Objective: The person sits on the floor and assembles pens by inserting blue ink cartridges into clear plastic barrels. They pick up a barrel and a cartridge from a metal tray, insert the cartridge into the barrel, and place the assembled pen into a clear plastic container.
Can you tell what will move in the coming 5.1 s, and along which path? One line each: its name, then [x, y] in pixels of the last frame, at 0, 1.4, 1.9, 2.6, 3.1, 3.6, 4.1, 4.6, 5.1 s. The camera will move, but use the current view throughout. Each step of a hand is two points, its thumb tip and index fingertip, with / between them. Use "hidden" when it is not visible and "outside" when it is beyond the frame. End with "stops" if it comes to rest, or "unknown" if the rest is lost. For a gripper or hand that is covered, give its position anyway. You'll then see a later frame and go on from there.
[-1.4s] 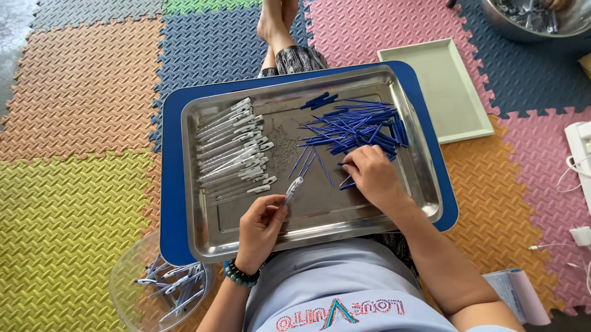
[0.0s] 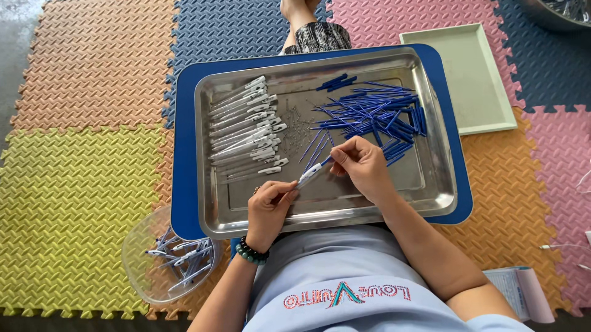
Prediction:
clear pen barrel with white clip: [303, 180] [304, 184] [303, 185] [229, 168] [159, 254] hidden hidden hidden hidden
clear pen barrel with white clip: [255, 175] [255, 175] [255, 175] [255, 175] [255, 175] [255, 174] [285, 179] [305, 185] [304, 184]
left hand: [295, 190]/[294, 185] [296, 193]/[297, 189] [297, 194]/[297, 189] [231, 184]/[230, 171] [158, 262]/[158, 250] [250, 183]/[251, 172] [282, 186]/[284, 177] [303, 195]/[307, 187] [303, 193]/[307, 185]
right hand: [333, 149]/[335, 153] [324, 160]/[324, 170] [321, 166]/[319, 171] [331, 152]/[327, 151] [295, 152]/[297, 157] [313, 152]/[310, 142] [333, 155]/[336, 147] [318, 161]/[321, 153] [325, 156]/[326, 157]

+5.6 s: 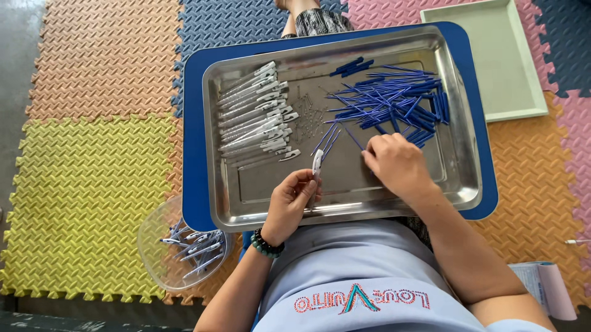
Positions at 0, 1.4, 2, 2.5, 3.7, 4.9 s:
clear pen barrel with white clip: [315, 175] [319, 179] [325, 185] [317, 177] stops
thin blue ink cartridge: [354, 138] [358, 152] [351, 158] hidden hidden hidden
short dark blue pen plunger: hidden [368, 160] [368, 160] [357, 148] [340, 146] hidden
right hand: [365, 152]/[373, 155] [389, 146]/[385, 148] [358, 142]/[360, 137] [358, 153]/[354, 141] [340, 142]/[339, 132] [335, 151]/[333, 156]

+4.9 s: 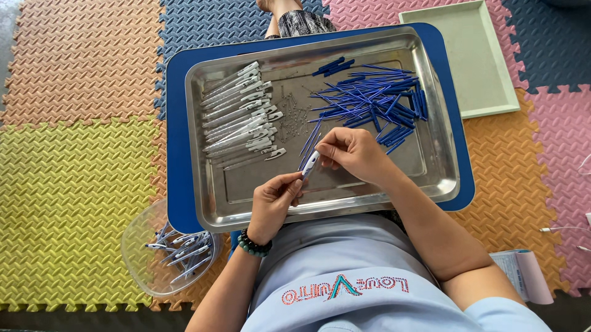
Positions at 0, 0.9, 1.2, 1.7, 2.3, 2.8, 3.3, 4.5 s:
clear pen barrel with white clip: [305, 173] [289, 176] [159, 186] hidden hidden hidden hidden hidden
clear pen barrel with white clip: hidden hidden hidden hidden hidden [255, 138] [288, 134] [306, 145]
left hand: [299, 182]/[302, 174] [288, 181]/[290, 164] [157, 198]/[159, 186] [149, 179]/[142, 166] [266, 135]/[264, 115] [265, 136]/[263, 133] [285, 131]/[292, 123] [308, 144]/[309, 132]
right hand: [319, 147]/[318, 152] [324, 131]/[319, 131] [328, 140]/[323, 135] [310, 143]/[308, 138] [297, 137]/[305, 136] [303, 131]/[303, 129] [305, 127]/[300, 121] [308, 129]/[312, 126]

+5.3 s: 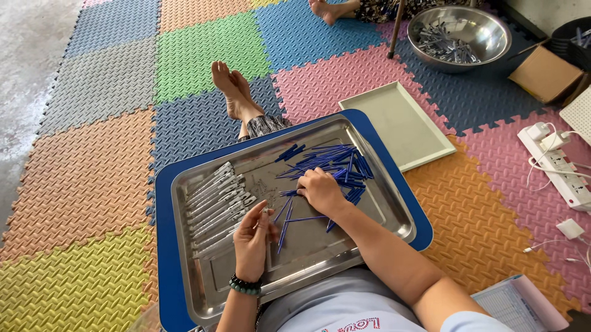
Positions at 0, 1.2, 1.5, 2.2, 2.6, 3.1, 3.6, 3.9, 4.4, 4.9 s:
clear pen barrel with white clip: [268, 221] [273, 224] [277, 232] [277, 231] [271, 226] [272, 224] [281, 230] [269, 222] [276, 222] [278, 220]
thin blue ink cartridge: hidden [279, 192] [282, 196] [281, 207] hidden hidden hidden hidden hidden hidden
short dark blue pen plunger: hidden hidden hidden hidden [294, 195] [287, 178] [283, 190] [275, 199] [279, 202] [281, 198]
left hand: [266, 216]/[267, 204] [272, 217]/[272, 204] [276, 219]/[273, 203] [275, 219]/[273, 203] [265, 218]/[260, 198] [265, 217]/[259, 200] [281, 222]/[274, 204] [271, 218]/[268, 202] [277, 221]/[274, 206] [280, 221]/[276, 208]
right hand: [298, 192]/[300, 188] [284, 192]/[276, 197] [288, 181]/[286, 167] [285, 182]/[274, 173] [294, 197]/[295, 193] [286, 185]/[283, 174] [283, 189]/[277, 175] [280, 197]/[273, 192] [281, 202]/[279, 202] [281, 189]/[278, 185]

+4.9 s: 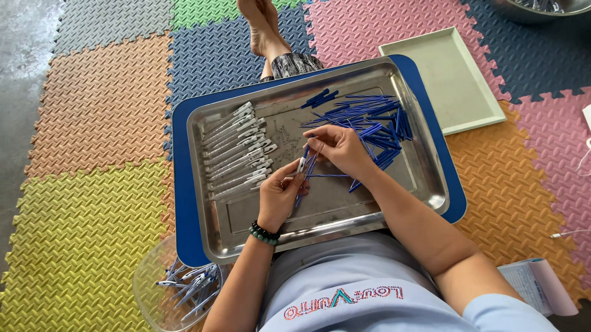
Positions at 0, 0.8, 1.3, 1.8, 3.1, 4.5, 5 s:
clear pen barrel with white clip: hidden hidden hidden hidden hidden [244, 188] [298, 183]
left hand: [302, 175]/[299, 161] [300, 175]/[302, 163] [301, 175]/[302, 163] [302, 175]/[304, 166] [304, 177]/[305, 166] [240, 195]/[243, 184] [300, 187]/[298, 178]
right hand: [309, 141]/[305, 135] [313, 136]/[310, 135] [309, 141]/[308, 146] [309, 145]/[306, 149] [310, 139]/[317, 156] [308, 140]/[304, 134] [305, 156]/[308, 147]

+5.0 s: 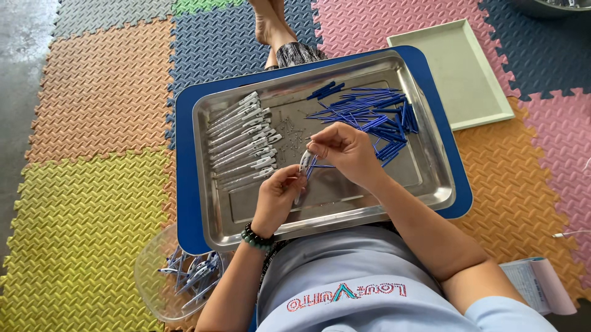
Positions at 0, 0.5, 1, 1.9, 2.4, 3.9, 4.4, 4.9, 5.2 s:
thin blue ink cartridge: [325, 167] [324, 166] [327, 148] [321, 154] hidden hidden hidden hidden hidden
short dark blue pen plunger: hidden [333, 141] [333, 141] [332, 142] [331, 142] [325, 147] [325, 152] hidden hidden
left hand: [304, 179]/[303, 170] [300, 172]/[299, 163] [304, 178]/[302, 165] [308, 184]/[308, 171] [294, 174]/[296, 158] [308, 185]/[312, 171] stops
right hand: [311, 147]/[314, 138] [331, 162]/[333, 159] [342, 146]/[338, 146] [329, 141]/[314, 126] [339, 142]/[339, 137] [332, 138]/[327, 133] [328, 142]/[329, 142] [321, 149]/[323, 155] [319, 152]/[321, 158]

